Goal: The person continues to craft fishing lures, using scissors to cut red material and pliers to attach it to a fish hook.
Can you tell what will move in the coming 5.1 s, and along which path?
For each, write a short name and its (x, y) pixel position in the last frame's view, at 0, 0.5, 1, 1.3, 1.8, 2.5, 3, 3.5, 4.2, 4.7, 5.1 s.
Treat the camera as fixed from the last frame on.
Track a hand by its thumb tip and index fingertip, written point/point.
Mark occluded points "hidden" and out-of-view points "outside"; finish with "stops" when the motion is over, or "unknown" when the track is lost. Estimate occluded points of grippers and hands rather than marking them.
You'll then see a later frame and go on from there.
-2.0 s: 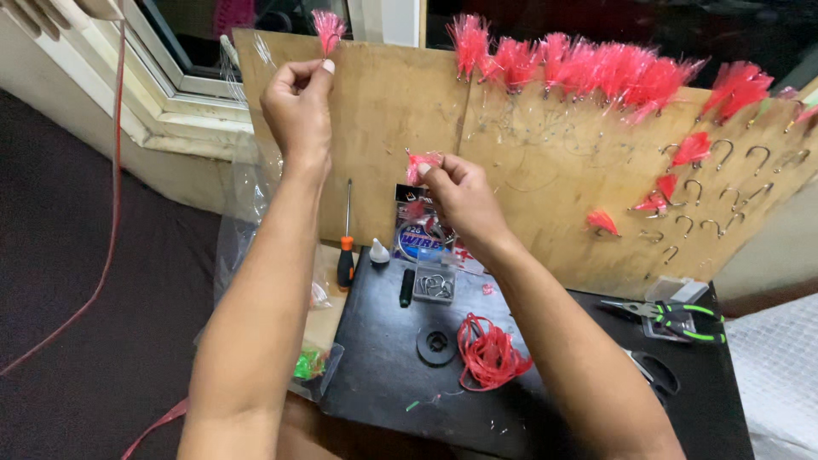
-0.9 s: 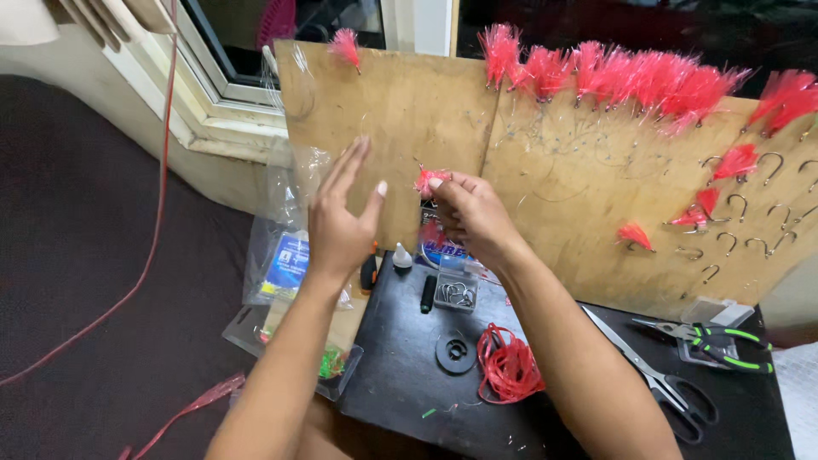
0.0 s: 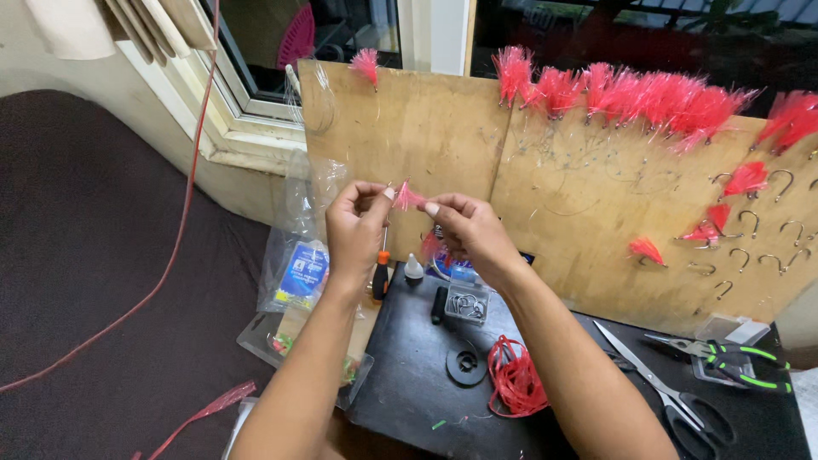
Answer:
pink tinsel lure: (406, 197) (372, 204) (354, 88) (352, 58) (381, 67) (376, 74) stops
pink tinsel lure: (432, 243) (424, 257) (390, 224) (394, 214) (401, 195) (399, 197) (399, 195) (402, 206) (419, 189) (408, 190) (406, 170)
left hand: (391, 192)/(388, 191) (364, 203)/(363, 206) (368, 84)/(369, 85) (359, 55)/(364, 54) (381, 72)/(384, 72) (448, 255)/(442, 244) (400, 213)/(403, 206) (411, 210)/(398, 198) (403, 164)/(406, 162) (392, 177)/(381, 171) (390, 162)/(382, 161)
right hand: (427, 207)/(425, 209) (440, 209)/(439, 207) (392, 200)/(395, 212) (381, 191)/(386, 204) (407, 200)/(406, 215) (450, 193)/(437, 200) (426, 231)/(426, 225) (431, 223)/(429, 219) (423, 203)/(426, 195) (420, 171)/(419, 175) (417, 155)/(414, 157)

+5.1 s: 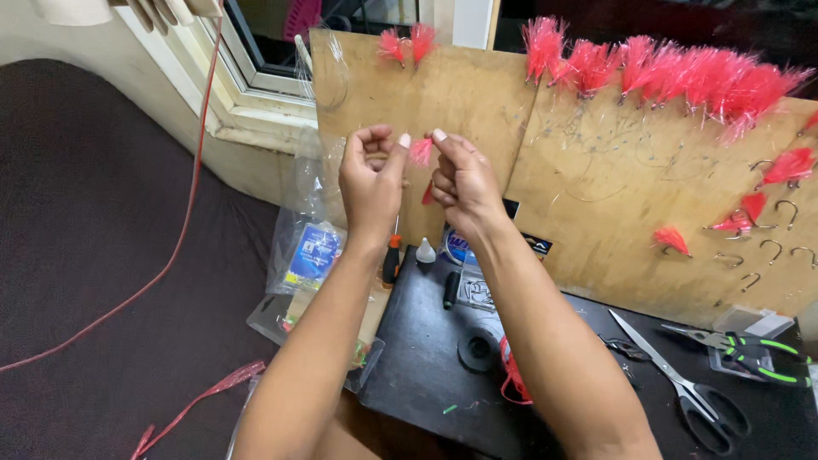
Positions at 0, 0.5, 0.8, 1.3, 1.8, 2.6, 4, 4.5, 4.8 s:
pink tinsel lure: (421, 151) (399, 136) (402, 102) (412, 31) (400, 41) (403, 45) hidden hidden hidden
pink tinsel lure: (428, 194) (420, 199) hidden hidden hidden hidden (421, 23) (406, 30) (407, 38)
left hand: (404, 142)/(395, 141) (402, 142)/(398, 143) (405, 107)/(401, 105) (415, 43)/(420, 38) (406, 69)/(395, 59) (416, 178)/(413, 195) (421, 34)/(413, 38) (417, 65)/(407, 43) (410, 60)/(401, 60)
right hand: (432, 135)/(429, 138) (415, 143)/(415, 143) (419, 139)/(417, 134) (423, 162)/(419, 161) (441, 160)/(431, 155) (418, 191)/(406, 192) (423, 130)/(408, 149) (412, 164)/(396, 189) (445, 209)/(437, 226)

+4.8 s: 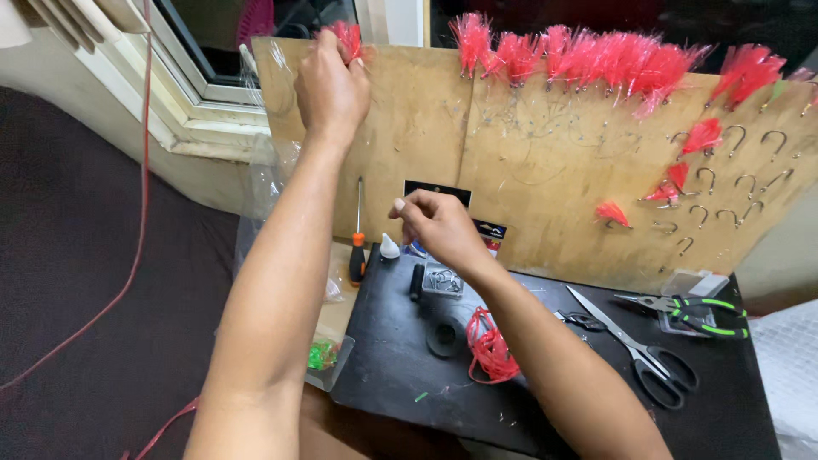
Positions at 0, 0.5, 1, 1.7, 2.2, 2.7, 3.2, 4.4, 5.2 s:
black fishing line spool: (445, 336) (445, 336) (445, 336) (445, 336) (445, 336) (448, 336) (397, 325) (389, 327) (398, 334)
thin clear fishing line: hidden hidden hidden (497, 319) (527, 319) (619, 287) (731, 286) (681, 314) (566, 337)
left hand: (352, 61)/(343, 61) (376, 82)/(311, 51) (442, 329)/(446, 315) (470, 310)/(471, 313) (460, 305)/(461, 309) (461, 356)/(461, 304) (408, 340)/(410, 308) (419, 338)/(395, 301) (553, 332)/(561, 336)
right hand: (396, 202)/(392, 220) (531, 276)/(529, 293) (533, 340)/(528, 336) (524, 324)/(518, 328) (599, 324)/(594, 330) (637, 285)/(632, 289) (774, 295)/(768, 311) (710, 321)/(694, 320) (576, 347)/(572, 344)

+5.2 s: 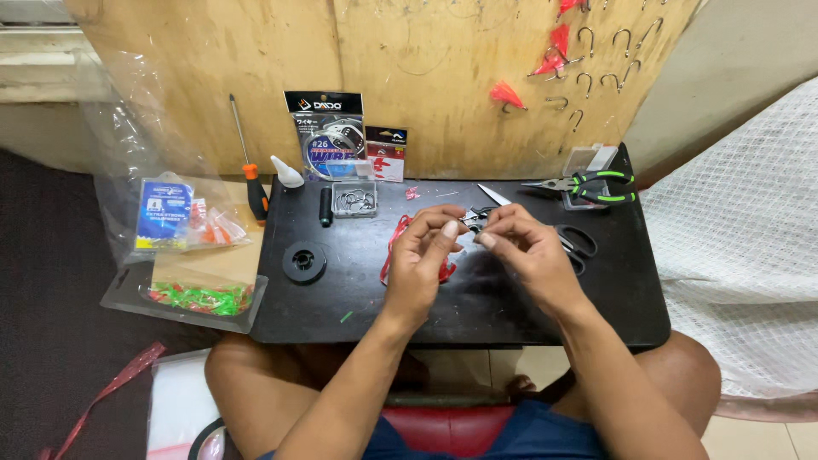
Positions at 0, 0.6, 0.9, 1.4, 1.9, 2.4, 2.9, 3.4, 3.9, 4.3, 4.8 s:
thin clear fishing line: (469, 229) (482, 229) (488, 238) (489, 248) (488, 235) (476, 241) (445, 249) (447, 256) (445, 257) (440, 253) (439, 233)
left hand: (453, 224)/(463, 228) (469, 240)/(477, 226) (468, 249)/(474, 244) (465, 247)/(471, 250) (460, 238)/(469, 243) (445, 233)/(451, 243) (438, 254)/(437, 265) (439, 255)/(439, 266) (433, 252)/(434, 262) (424, 245)/(427, 254) (399, 235)/(415, 214)
right hand: (481, 238)/(478, 236) (496, 224)/(493, 221) (518, 220)/(512, 221) (515, 206)/(512, 204) (519, 197)/(513, 195) (541, 216)/(533, 218) (452, 276)/(450, 240) (452, 264)/(450, 250) (455, 260)/(451, 259) (455, 256)/(446, 257) (479, 234)/(472, 229)

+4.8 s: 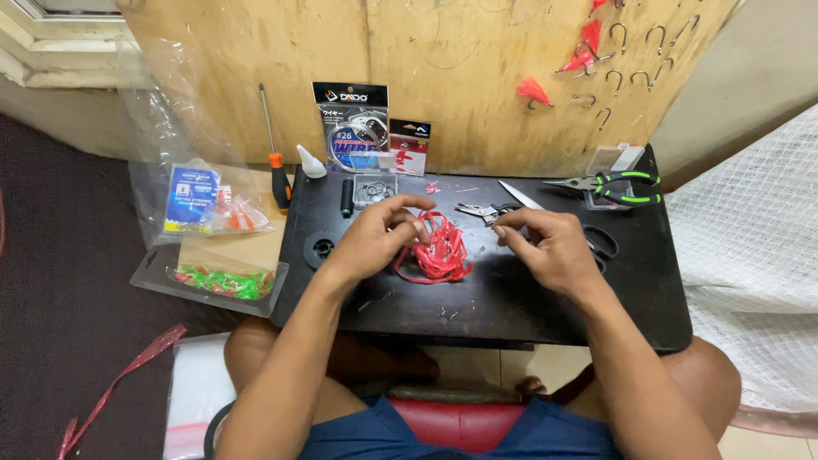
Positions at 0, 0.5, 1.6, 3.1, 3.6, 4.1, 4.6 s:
thin clear fishing line: (460, 227) (458, 224) (478, 236) (466, 246) (466, 247) (476, 241) (481, 239)
left hand: (420, 228)/(436, 208) (411, 223)/(424, 196) (476, 233)/(483, 226) (462, 244)/(461, 247) (463, 246)/(464, 246) (455, 242)/(458, 241) (454, 246)/(454, 243)
right hand: (500, 231)/(493, 225) (495, 229)/(492, 227) (475, 239)/(475, 243) (471, 252)/(472, 246) (468, 249)/(470, 249) (494, 234)/(492, 237) (506, 228)/(503, 233)

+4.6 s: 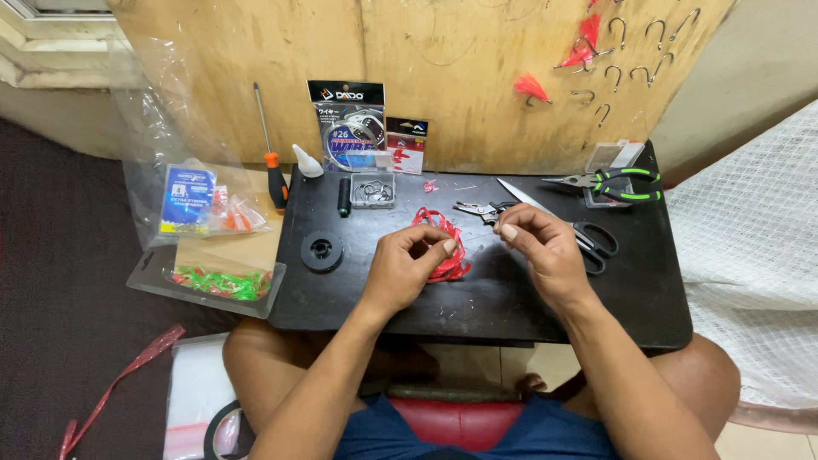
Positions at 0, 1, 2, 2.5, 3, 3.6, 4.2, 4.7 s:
thin clear fishing line: (478, 238) (481, 244) (455, 242) (455, 245) (466, 248) (466, 237) (458, 255) (474, 241)
left hand: (452, 244)/(452, 242) (469, 270)/(467, 271) (446, 242)/(449, 242) (436, 240)/(436, 242) (446, 245)/(448, 245) (441, 243)/(442, 243) (455, 241)/(460, 237) (465, 240)/(467, 237)
right hand: (504, 226)/(501, 231) (498, 218)/(498, 221) (477, 245)/(486, 205) (476, 248)/(471, 244) (503, 237)/(497, 242) (512, 220)/(506, 220) (458, 265)/(456, 262) (481, 241)/(480, 221)

